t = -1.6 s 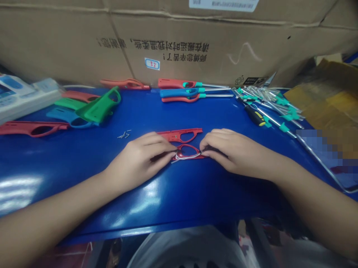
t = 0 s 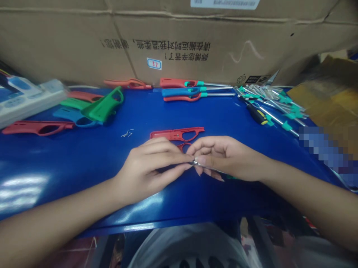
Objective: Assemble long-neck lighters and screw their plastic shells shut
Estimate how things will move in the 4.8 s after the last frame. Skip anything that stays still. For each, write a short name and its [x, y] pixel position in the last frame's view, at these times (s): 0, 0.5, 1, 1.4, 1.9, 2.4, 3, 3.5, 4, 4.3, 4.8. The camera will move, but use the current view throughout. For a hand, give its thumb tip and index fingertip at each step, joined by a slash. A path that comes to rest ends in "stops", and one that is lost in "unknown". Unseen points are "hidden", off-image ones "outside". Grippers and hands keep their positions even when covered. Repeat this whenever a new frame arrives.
metal lighter neck with green tip and wires: [213, 169] [212, 171] [209, 160] [220, 154] [223, 140] [221, 147] [217, 149] [217, 149] [209, 151] [219, 147] [213, 145]
left hand: [187, 167]/[195, 162] [188, 168]/[194, 165] [190, 171]/[194, 168] [188, 172]/[192, 147] [174, 148]/[180, 145] [176, 151]/[182, 146] [178, 158]/[184, 148] [178, 157]/[184, 148] [180, 156]/[184, 147] [181, 158]/[185, 147] [179, 161]/[185, 148]
right hand: [192, 159]/[187, 159] [190, 163]/[188, 159] [192, 171]/[200, 174] [197, 160]/[206, 164] [210, 146]/[215, 146] [209, 151]/[213, 150] [209, 149]/[215, 155] [210, 148]/[210, 154] [213, 151]/[213, 158] [205, 150]/[210, 155] [204, 152]/[207, 152]

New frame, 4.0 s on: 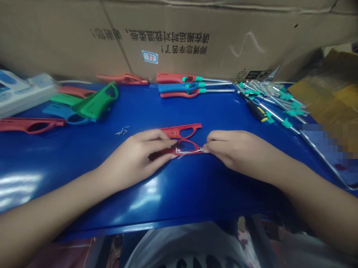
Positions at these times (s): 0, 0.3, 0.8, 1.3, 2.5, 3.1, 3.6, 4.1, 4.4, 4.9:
red lighter shell half with wiring: [178, 148] [179, 149] [177, 151] [176, 153] [175, 154] [174, 155] [175, 155] [179, 155] [182, 153] [179, 151]
metal lighter neck with green tip and wires: [207, 150] [218, 145] [211, 144] [211, 152] [211, 149] [212, 150] [218, 149] [220, 148] [220, 149] [210, 155]
left hand: [176, 155]/[181, 146] [177, 157]/[182, 146] [176, 160]/[182, 146] [174, 160]/[181, 150] [170, 154]/[175, 152] [170, 159]/[173, 156] [170, 163]/[177, 148] [171, 162]/[182, 152] [173, 163]/[184, 155] [172, 163]/[184, 159]
right hand: [211, 149]/[211, 157] [203, 148]/[208, 153] [202, 151]/[205, 151] [191, 161]/[188, 161] [194, 148]/[195, 149] [193, 152]/[194, 153] [190, 161]/[192, 156] [191, 164]/[189, 155] [196, 160]/[195, 160] [199, 157]/[198, 161]

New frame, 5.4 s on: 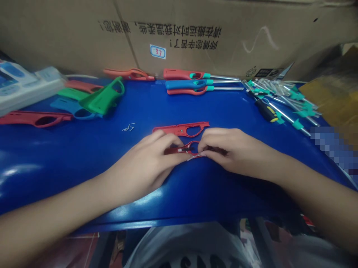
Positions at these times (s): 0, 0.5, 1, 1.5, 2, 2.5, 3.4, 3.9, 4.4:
metal lighter neck with green tip and wires: [217, 152] [219, 151] [219, 151] [219, 150] [219, 150] [222, 151] [226, 152] [243, 151] [243, 150]
left hand: [178, 161]/[193, 157] [179, 161]/[195, 159] [180, 160]/[194, 159] [179, 164]/[194, 160] [179, 165]/[193, 161] [178, 166]/[193, 157] [176, 165]/[193, 157] [178, 166]/[196, 163] [181, 167]/[200, 162]
right hand: [203, 152]/[202, 157] [204, 151]/[202, 157] [204, 151]/[202, 157] [203, 155]/[203, 159] [203, 153]/[204, 159] [207, 155]/[206, 157] [212, 152]/[221, 152] [246, 113]/[238, 114] [280, 122]/[279, 119]

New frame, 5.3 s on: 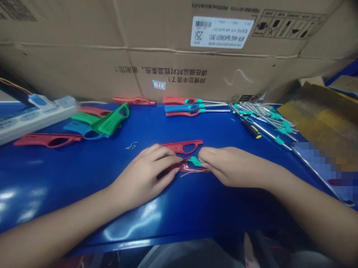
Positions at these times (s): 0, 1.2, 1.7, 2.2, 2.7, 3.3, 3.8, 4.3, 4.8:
red lighter shell half with wiring: [182, 165] [179, 169] [177, 169] [176, 169] stops
green plastic trigger: [194, 161] [190, 163] [188, 164] stops
right hand: [206, 164]/[206, 169] [203, 164]/[201, 169] [198, 165]/[199, 168] [203, 164]/[200, 169] [205, 167]/[199, 173] [203, 167]/[199, 174] stops

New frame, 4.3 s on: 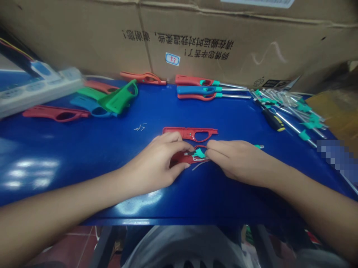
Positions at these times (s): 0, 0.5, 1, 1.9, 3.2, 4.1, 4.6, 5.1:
red lighter shell half with wiring: [186, 156] [186, 156] [187, 158] [194, 150] stops
metal lighter neck with green tip and wires: [236, 152] [237, 152] [238, 153] [237, 151] [230, 155] [228, 153] [233, 153] [238, 152]
left hand: [188, 161]/[195, 153] [188, 161]/[194, 153] [187, 162]/[198, 149] [187, 165]/[200, 153] [187, 163]/[198, 159] stops
right hand: [217, 154]/[211, 161] [217, 154]/[212, 161] [219, 157]/[209, 162] [212, 160]/[207, 160] [216, 155]/[218, 158] [216, 154]/[219, 160] [216, 156]/[214, 161] [213, 156]/[213, 159]

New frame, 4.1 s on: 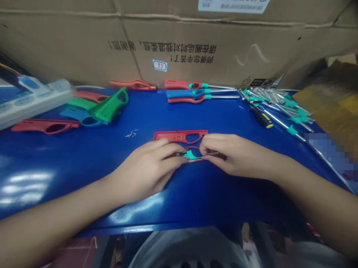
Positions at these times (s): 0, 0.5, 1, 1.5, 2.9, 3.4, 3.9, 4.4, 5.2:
metal lighter neck with green tip and wires: [217, 154] [222, 153] [227, 152] [232, 151] [238, 150] [239, 150] stops
left hand: [179, 166]/[191, 161] [179, 165]/[190, 162] [180, 167]/[189, 160] [178, 167]/[188, 159] [177, 167]/[185, 158] [173, 163]/[184, 160] [174, 163]/[184, 160] [174, 163]/[184, 159] [175, 161]/[186, 150]
right hand: [206, 155]/[209, 161] [206, 158]/[205, 162] [203, 158]/[204, 161] [199, 157]/[197, 157] [266, 101]/[262, 95] [269, 104]/[268, 98] [266, 104]/[268, 104] [271, 104]/[266, 101] [273, 89]/[270, 87]

